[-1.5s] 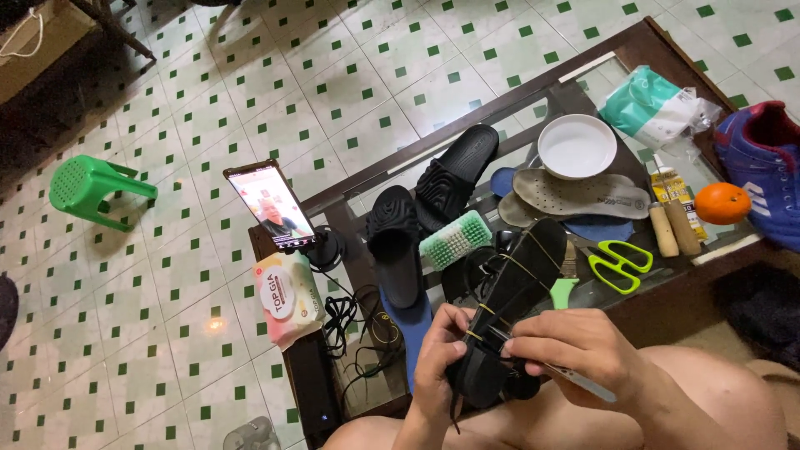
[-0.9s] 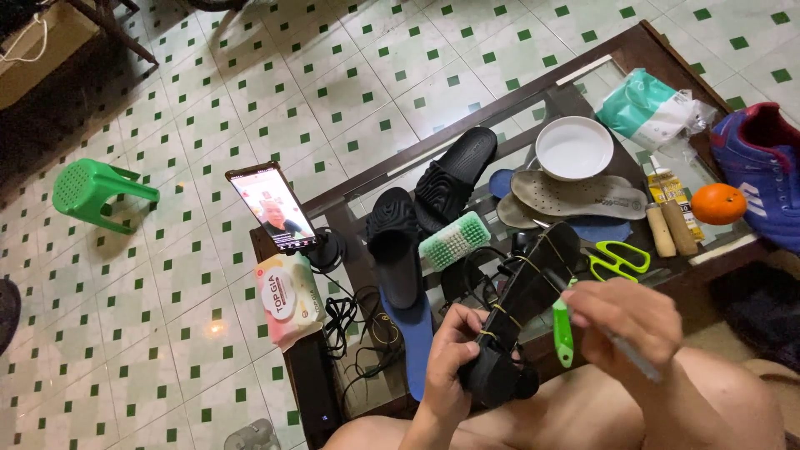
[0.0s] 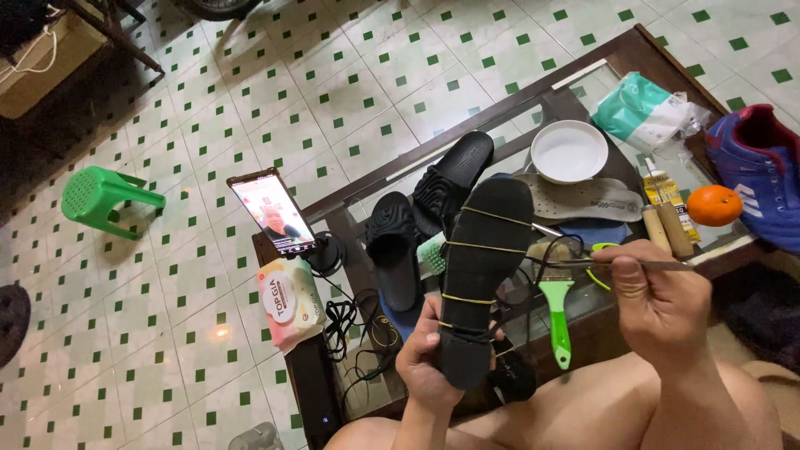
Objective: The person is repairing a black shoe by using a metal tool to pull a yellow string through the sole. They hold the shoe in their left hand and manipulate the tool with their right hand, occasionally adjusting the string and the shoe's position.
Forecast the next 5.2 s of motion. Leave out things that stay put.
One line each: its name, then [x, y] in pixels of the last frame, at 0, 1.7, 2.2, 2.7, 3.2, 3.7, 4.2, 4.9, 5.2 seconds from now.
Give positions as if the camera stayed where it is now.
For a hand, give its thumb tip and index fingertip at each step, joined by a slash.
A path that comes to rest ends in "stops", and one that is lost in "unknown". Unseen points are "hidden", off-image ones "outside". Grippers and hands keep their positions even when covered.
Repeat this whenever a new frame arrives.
black shoe wrapped with yellow bands and a black lace: [481, 275] [478, 335] [507, 348] [508, 329] [486, 298] [469, 284] [494, 276] [502, 271] [504, 269]
metal tweezers: [612, 264] hidden hidden hidden [510, 330] [509, 314] [526, 313] [536, 304] [538, 303]
left hand: [433, 337]/[444, 317] [454, 412]/[450, 359] [471, 423]/[474, 373] [463, 403]/[469, 354] [443, 369]/[438, 334] [428, 343]/[428, 324] [321, 259]/[275, 253] [324, 236]/[254, 234] [316, 241]/[253, 228]
right hand: [615, 258]/[600, 259] outside unknown

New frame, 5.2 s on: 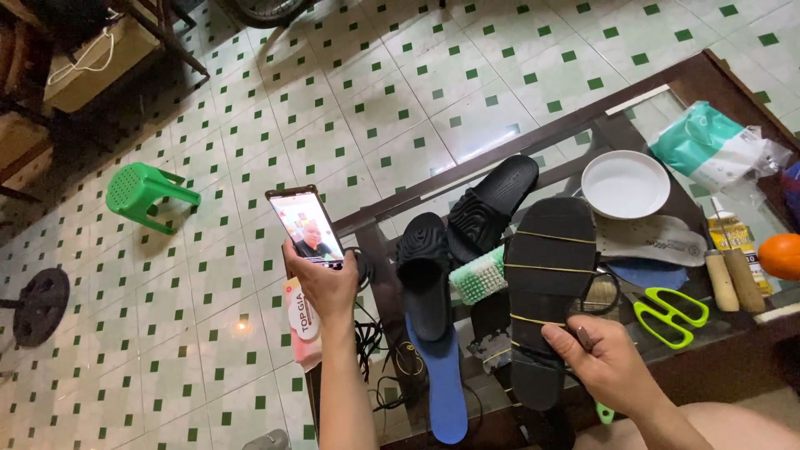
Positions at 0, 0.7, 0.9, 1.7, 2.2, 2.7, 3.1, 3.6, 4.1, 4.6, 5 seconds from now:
black shoe wrapped with yellow bands and a black lace: [548, 297] [548, 298] [547, 298] [516, 323] [514, 326] [514, 325] [526, 318] [523, 321] [534, 322] [546, 324] [527, 325]
metal tweezers: [584, 337] [583, 336] [581, 336] [556, 358] [554, 357] [561, 359] [573, 355] [570, 364] [623, 384] [695, 411] [639, 432]
left hand: [349, 254]/[288, 239] [352, 266]/[295, 236] [353, 270]/[282, 256] [489, 370]/[504, 350] [488, 363]/[490, 338] [493, 390]/[504, 374] [502, 381]/[506, 368] [502, 384]/[508, 387] [501, 380]/[507, 377] [517, 378]/[521, 381] [505, 390]/[509, 389]
right hand: [552, 335]/[582, 363] [552, 335]/[582, 364] [551, 335]/[581, 364] [527, 357]/[554, 382] [526, 357]/[549, 381] [530, 360]/[561, 384] [543, 355]/[557, 382] [537, 359]/[564, 376] [583, 344]/[571, 346] [666, 415]/[633, 393] outside/[582, 430]

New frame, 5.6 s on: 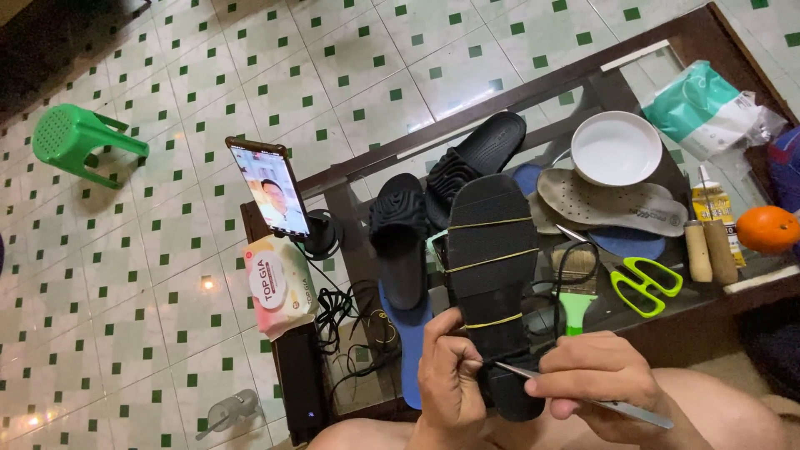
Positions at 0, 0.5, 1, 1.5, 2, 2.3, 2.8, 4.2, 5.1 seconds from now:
black shoe wrapped with yellow bands and a black lace: [494, 294] [493, 296] [505, 301] [502, 294] [511, 303] [512, 304] [506, 300] [480, 309] [483, 304]
metal tweezers: [584, 394] [580, 402] [597, 391] [580, 334] [606, 378] [600, 376] [574, 403] [588, 409] [573, 399]
left hand: [475, 359]/[477, 360] [473, 364]/[475, 366] [477, 353]/[480, 360] [488, 359]/[489, 359] [490, 354]/[490, 365] [488, 355]/[490, 368] [488, 355]/[488, 364] [474, 366]/[488, 305] [467, 354]/[493, 302]
right hand: [543, 414]/[533, 393] [544, 417]/[531, 395] [579, 398]/[557, 389] [609, 326]/[578, 332] [588, 393]/[556, 378] [585, 395]/[553, 379] [544, 409]/[539, 390] [566, 423]/[542, 399] [545, 410]/[531, 391]

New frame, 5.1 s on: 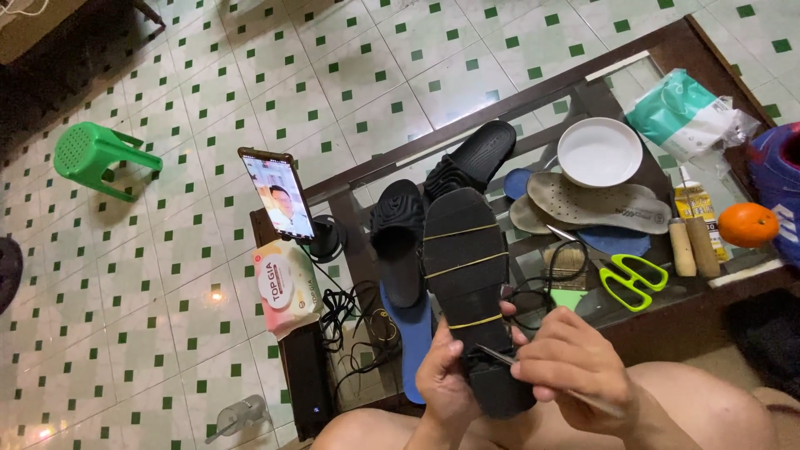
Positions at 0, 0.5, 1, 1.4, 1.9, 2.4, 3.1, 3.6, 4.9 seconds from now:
black shoe wrapped with yellow bands and a black lace: [471, 297] [509, 301] [490, 299] [489, 300] [518, 313] [474, 302] [470, 302] [495, 312] [530, 321]
metal tweezers: [552, 381] [536, 388] [586, 383] [566, 373] [561, 383] [578, 358] [548, 357] [584, 367] [554, 373]
left hand: [456, 345]/[481, 295] [457, 326]/[501, 297] [453, 327]/[490, 293] [451, 324]/[491, 293] [468, 328]/[514, 306] [444, 325]/[478, 301] [445, 329]/[477, 302] [458, 328]/[505, 308] [482, 335]/[520, 328]
right hand: [526, 392]/[515, 376] [519, 405]/[514, 384] [578, 396]/[549, 372] [551, 384]/[530, 368] [555, 411]/[545, 385] [579, 365]/[552, 355] [539, 369]/[528, 359] [587, 383]/[563, 359] [566, 406]/[552, 383]

